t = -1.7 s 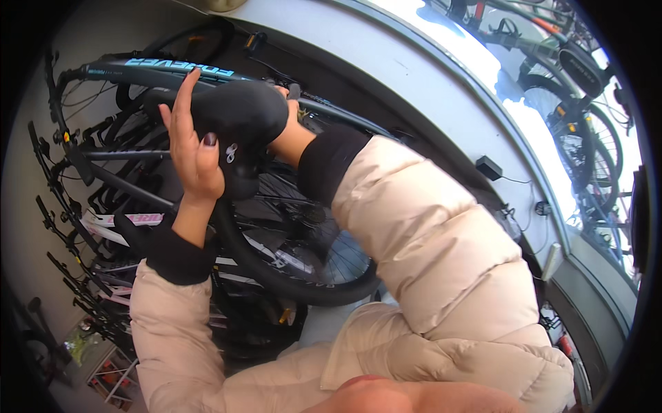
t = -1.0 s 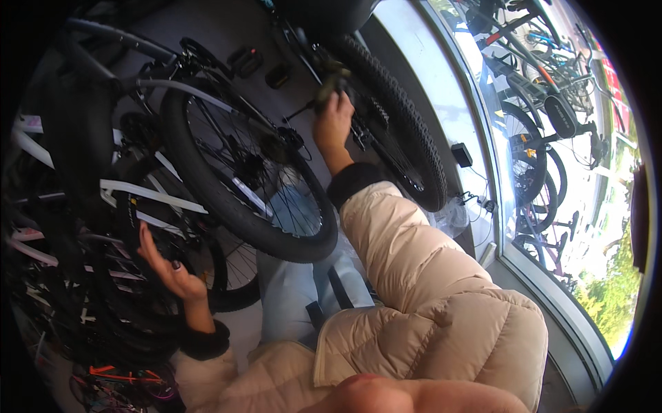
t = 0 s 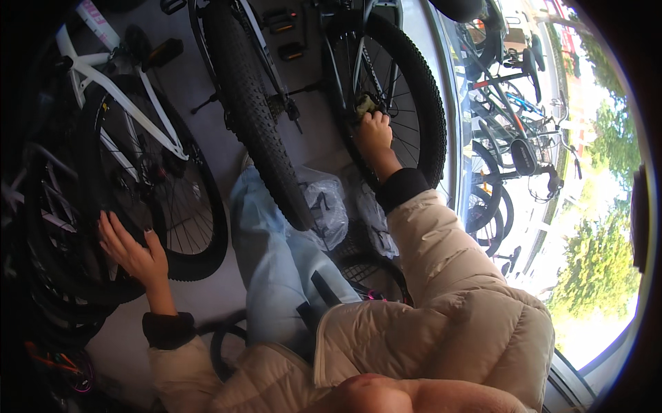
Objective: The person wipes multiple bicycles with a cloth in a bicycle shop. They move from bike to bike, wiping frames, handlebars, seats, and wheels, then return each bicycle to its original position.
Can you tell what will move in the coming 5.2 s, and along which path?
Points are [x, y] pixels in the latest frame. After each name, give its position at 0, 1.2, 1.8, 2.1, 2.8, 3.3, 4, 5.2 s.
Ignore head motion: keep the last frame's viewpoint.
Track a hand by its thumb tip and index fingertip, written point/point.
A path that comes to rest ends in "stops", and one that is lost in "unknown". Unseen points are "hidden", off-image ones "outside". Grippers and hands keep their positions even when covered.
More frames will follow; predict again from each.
olive-green and gray cloth: [365, 106] [373, 188] [370, 180] [385, 121] [360, 197] [265, 49] [296, 181] [303, 153]
left hand: [143, 228]/[111, 209] [142, 224]/[118, 203] [141, 225]/[119, 203] [144, 226]/[120, 203] [146, 224]/[122, 203] [142, 228]/[123, 205] [139, 229]/[123, 206] [147, 215]/[131, 198]
right hand: [360, 123]/[363, 123] [374, 201]/[378, 200] [378, 203]/[381, 203] [385, 142]/[387, 138] [367, 205]/[366, 199] [275, 79]/[266, 57] [305, 191]/[300, 183] [315, 178]/[299, 160]

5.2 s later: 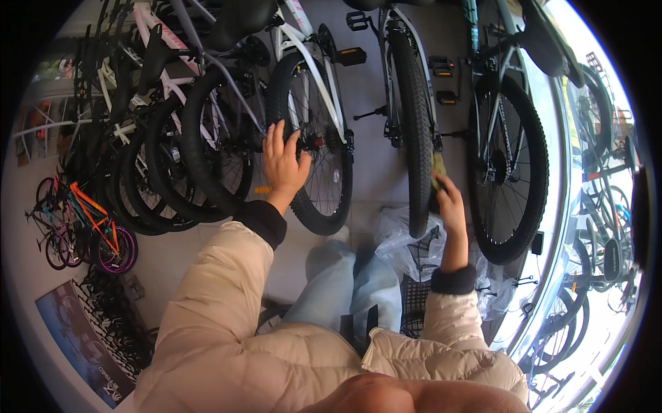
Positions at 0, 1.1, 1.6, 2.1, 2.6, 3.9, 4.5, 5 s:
olive-green and gray cloth: [438, 169] [215, 90] [212, 72] [198, 142] [190, 84] [240, 201] [314, 225] [287, 198]
silver-lavender bicycle with orange reflector: [219, 98] [205, 103] [201, 105] [200, 97] [200, 114] [216, 122] [228, 127] [230, 124]
left hand: [303, 151]/[298, 133] [230, 170]/[205, 163] [234, 176]/[210, 163] [235, 177]/[210, 165] [220, 183]/[218, 170] [202, 116]/[200, 95] [197, 113]/[198, 98] [192, 114]/[198, 98]
right hand: [440, 193]/[432, 174] [221, 92]/[221, 74] [212, 73]/[214, 75] [209, 161]/[206, 162] [196, 99]/[191, 91] [233, 228]/[230, 220] [307, 217]/[306, 215] [278, 205]/[282, 200]

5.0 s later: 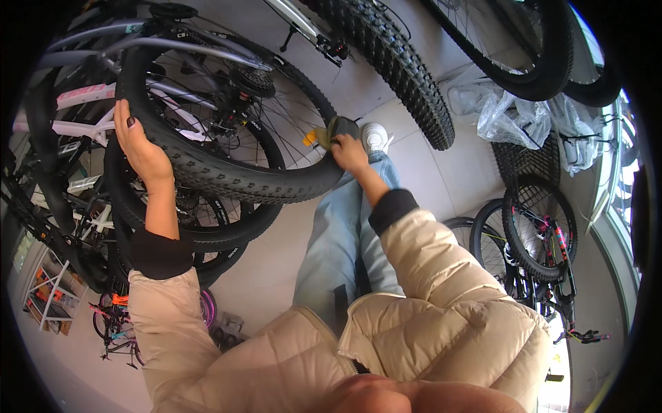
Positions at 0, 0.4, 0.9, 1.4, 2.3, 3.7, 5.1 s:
olive-green and gray cloth: [337, 132] [176, 109] [327, 155] [354, 111] [323, 121] [326, 123] [209, 84]
silver-lavender bicycle with orange reflector: [202, 88] [194, 74] [187, 70] [197, 68] [194, 77] [205, 75] [177, 64]
left hand: [130, 121]/[127, 97] [127, 130]/[123, 105] [130, 123]/[125, 100] [126, 129]/[124, 102] [121, 130]/[121, 102] [124, 134]/[122, 105] [141, 128]/[132, 101]
right hand: [333, 147]/[331, 138] [179, 133]/[169, 113] [340, 174]/[330, 159] [354, 124]/[355, 116] [321, 134]/[321, 122] [336, 130]/[332, 120] [216, 99]/[210, 93]

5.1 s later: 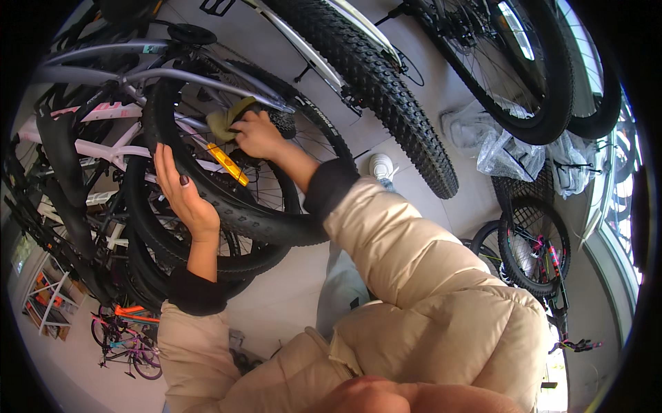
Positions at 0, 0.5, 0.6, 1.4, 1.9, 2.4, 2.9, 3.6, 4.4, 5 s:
olive-green and gray cloth: [233, 120] [305, 167] [307, 149] [335, 181] [336, 195] [179, 193] [227, 225] [294, 179] [151, 241] [161, 225]
silver-lavender bicycle with orange reflector: [212, 108] [215, 111] [215, 112] [203, 108] [194, 126] [188, 160] stops
dark gray bicycle with Chaoyang tire: hidden hidden hidden [140, 243] [140, 243] [140, 243] [140, 243] [140, 243] [140, 243] [151, 252]
left hand: [184, 175]/[168, 142] [186, 174]/[170, 142] [186, 174]/[170, 142] [189, 163]/[170, 138] [195, 157]/[168, 133] [155, 254]/[140, 239] [157, 246]/[144, 228] [155, 255]/[144, 234] [170, 274]/[150, 270] [161, 289]/[151, 273]
right hand: [240, 136]/[233, 128] [310, 163]/[303, 160] [316, 145]/[310, 141] [344, 193]/[340, 186] [346, 202]/[340, 193] [187, 208]/[176, 185] [241, 242]/[225, 222] [298, 194]/[297, 184] [166, 254]/[147, 232] [169, 238]/[163, 223]

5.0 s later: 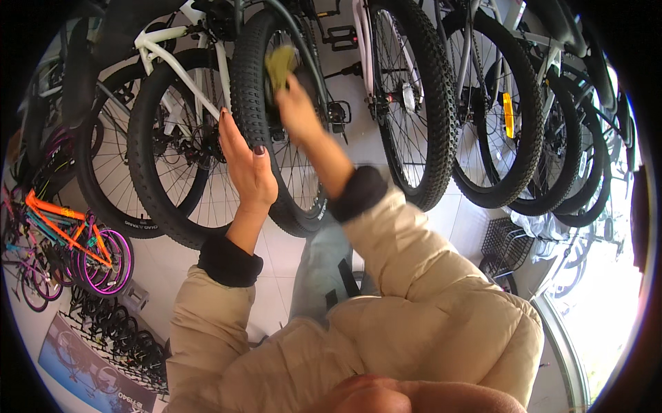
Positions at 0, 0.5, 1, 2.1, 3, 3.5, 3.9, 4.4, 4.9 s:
olive-green and gray cloth: [280, 70] [313, 194] [339, 137] [330, 169] [307, 197] [284, 27] [327, 108] [342, 184] outside
dark gray bicycle with Chaoyang tire: [279, 77] [286, 90] [284, 107] [282, 106] [294, 78] [284, 63] [283, 68] [284, 74] [280, 68]
left hand: [260, 147]/[227, 111] [247, 155]/[226, 116] [240, 160]/[215, 117] [227, 160]/[209, 121] [254, 151]/[223, 117] [258, 149]/[227, 117] [252, 157]/[225, 120] [314, 229]/[303, 216] [274, 146]/[231, 122]
right hand: [278, 94]/[281, 71] [317, 213]/[319, 201] [336, 139]/[342, 131] [326, 186]/[329, 174] [309, 202]/[302, 190] [288, 56]/[281, 33] [325, 127]/[322, 112] [345, 194]/[347, 180] outside

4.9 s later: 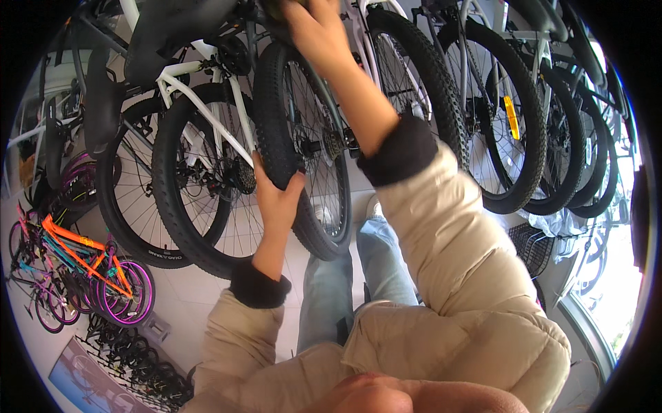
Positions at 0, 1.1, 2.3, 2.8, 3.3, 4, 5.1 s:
olive-green and gray cloth: [281, 10] [326, 42] [364, 174] [346, 210] [338, 160] [333, 191] [331, 179]
dark gray bicycle with Chaoyang tire: [295, 98] [291, 91] [335, 130] [323, 125] [310, 107] [325, 121] [266, 134]
left hand: [297, 173]/[253, 152] [302, 179]/[261, 154] [252, 173]/[267, 152] [252, 176]/[258, 155] [262, 172]/[256, 157] [248, 171]/[262, 158] [212, 225]/[183, 204]
right hand: [285, 5]/outside [334, 38]/[331, 22] [362, 182]/[367, 175] [340, 219]/[346, 212] [337, 173]/[339, 162] [340, 203]/[334, 190] [333, 208]/[337, 165]

